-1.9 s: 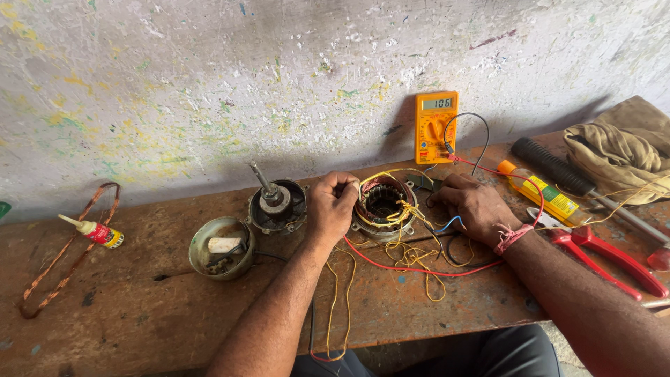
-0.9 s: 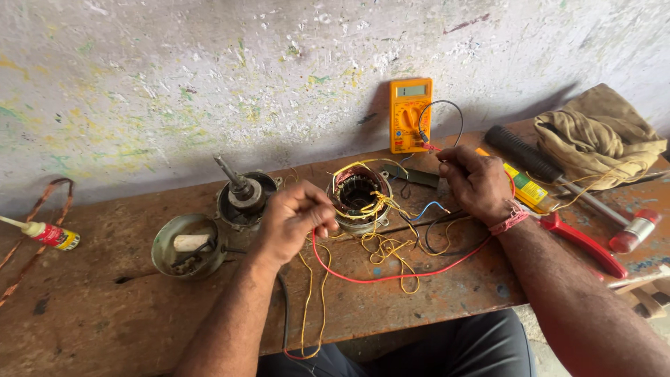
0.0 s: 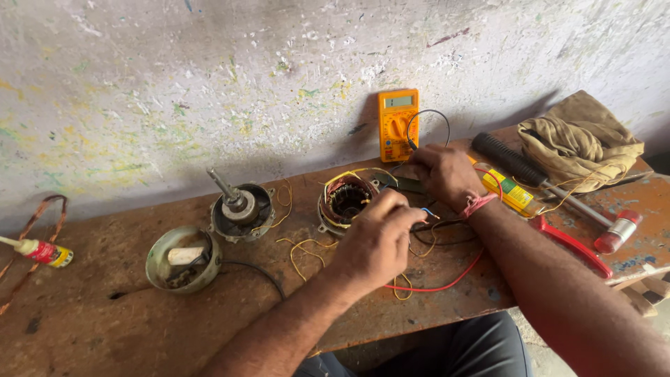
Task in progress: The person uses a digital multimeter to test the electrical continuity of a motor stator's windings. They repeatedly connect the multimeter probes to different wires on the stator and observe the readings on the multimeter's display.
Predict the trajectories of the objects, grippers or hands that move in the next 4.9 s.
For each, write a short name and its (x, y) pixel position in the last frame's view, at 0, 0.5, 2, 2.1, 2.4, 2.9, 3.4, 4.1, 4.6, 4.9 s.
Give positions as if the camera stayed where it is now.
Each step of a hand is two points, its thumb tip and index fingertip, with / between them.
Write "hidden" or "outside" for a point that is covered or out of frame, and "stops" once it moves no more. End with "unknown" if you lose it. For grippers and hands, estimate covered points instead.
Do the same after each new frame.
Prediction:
red multimeter probe with lead: (403, 223) (408, 234) (410, 267) (432, 257) (444, 244) (435, 233) stops
left hand: (408, 225)/(421, 215) (416, 230)/(414, 222) (400, 274)/(390, 274) (413, 273)/(414, 266) (422, 266)/(420, 268) (426, 256)/(417, 257) (420, 255)/(414, 257) stops
right hand: (413, 166)/(414, 160) (408, 175)/(407, 167) (419, 171)/(421, 166) stops

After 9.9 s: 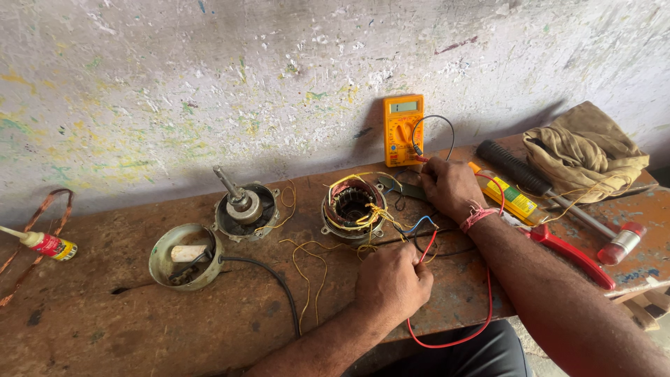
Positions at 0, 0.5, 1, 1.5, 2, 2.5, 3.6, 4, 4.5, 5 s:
red multimeter probe with lead: (430, 244) (462, 258) (406, 260) stops
black multimeter test lead: (447, 158) (451, 159) (436, 182) stops
motor stator with wires: (354, 208) (354, 208) (354, 208) (351, 198) (342, 204) (340, 220) (343, 224) (343, 225) (347, 229) (345, 207)
left hand: (422, 268)/(414, 263) (460, 283)/(436, 281) (320, 191)/(322, 196) (326, 202)/(323, 187) (334, 225)/(328, 206) (334, 245)/(334, 229) (341, 250)/(335, 239) (336, 248)/(332, 246) (329, 251)/(330, 236) (325, 230)/(315, 206)
right hand: (422, 177)/(427, 172) (430, 184)/(424, 177) (432, 169)/(429, 163) (408, 174)/(389, 169) (412, 183)/(416, 162) (426, 164)/(432, 164) (423, 177)/(431, 177) (422, 178)/(430, 178) (425, 172)/(435, 172) (341, 241)/(338, 216)

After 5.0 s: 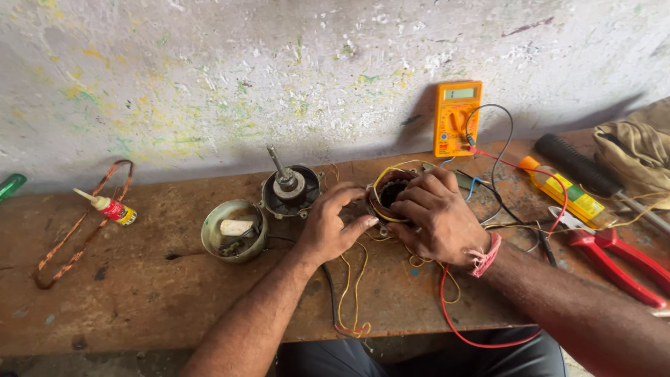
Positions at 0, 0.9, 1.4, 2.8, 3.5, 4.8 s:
left hand: (373, 219)/(365, 194) (380, 205)/(374, 186) (375, 199)/(375, 185) (385, 218)/(393, 206) (374, 209)/(385, 199) (376, 211)/(377, 205)
right hand: (391, 229)/(392, 206) (390, 214)/(392, 202) (389, 203)/(395, 199) (410, 219)/(408, 210) (411, 224)/(412, 205) (389, 217)/(381, 201)

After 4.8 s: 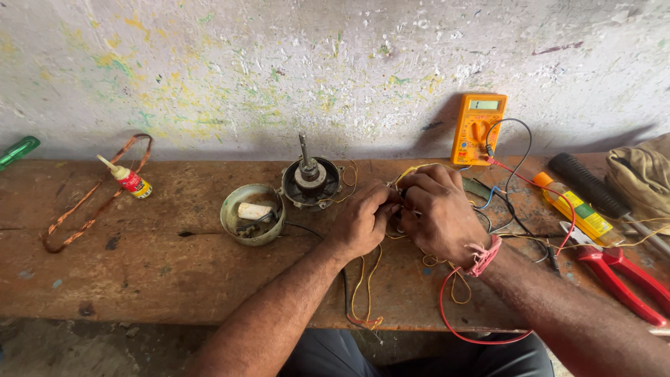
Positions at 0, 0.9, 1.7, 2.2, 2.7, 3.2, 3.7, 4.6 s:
red multimeter probe with lead: (449, 276) (449, 276) (449, 276) (463, 271) (412, 265) (362, 237) (366, 233) (381, 235)
black multimeter test lead: (507, 191) (507, 191) (507, 191) (507, 191) (507, 191) (509, 208) (508, 197) (520, 201)
motor stator with wires: (417, 196) (417, 196) (405, 205) stops
left hand: (393, 206)/(395, 200) (393, 209)/(396, 202) (436, 372)/(424, 341) (424, 296)/(429, 279) (409, 277)/(409, 273) (374, 255)/(374, 249) (369, 236)/(381, 238) (380, 242)/(385, 231)
right hand: (406, 213)/(401, 197) (410, 216)/(413, 208) (565, 248)/(571, 237) (546, 290)/(565, 277) (586, 282)/(602, 274) (508, 212)/(509, 198) (533, 194)/(536, 179) (538, 201)/(535, 194)

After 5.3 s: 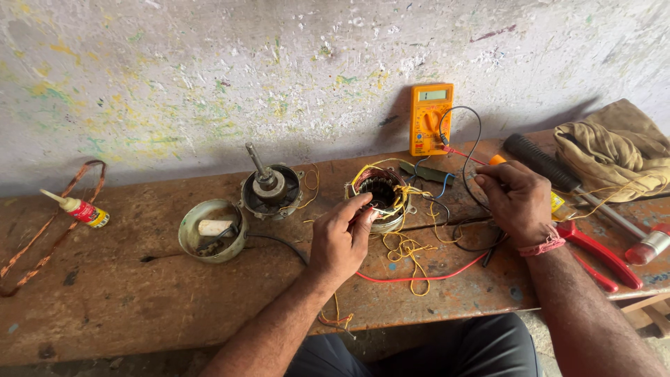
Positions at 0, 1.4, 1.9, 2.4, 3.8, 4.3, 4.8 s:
red multimeter probe with lead: (366, 218) (359, 210) (358, 212) (358, 213) (358, 205) stops
black multimeter test lead: (466, 178) (455, 170) (455, 172) (455, 171) (461, 150) (465, 141) (465, 140)
dark green flat knife: (426, 174) (426, 174) (426, 174) (426, 174) (426, 176) (445, 195) (445, 195)
right hand: (479, 178)/(480, 170) (456, 184)/(459, 179) (456, 187)/(460, 183) (457, 187)/(461, 183) (442, 181)/(426, 168) (453, 158)/(449, 152) (451, 159)/(448, 153)

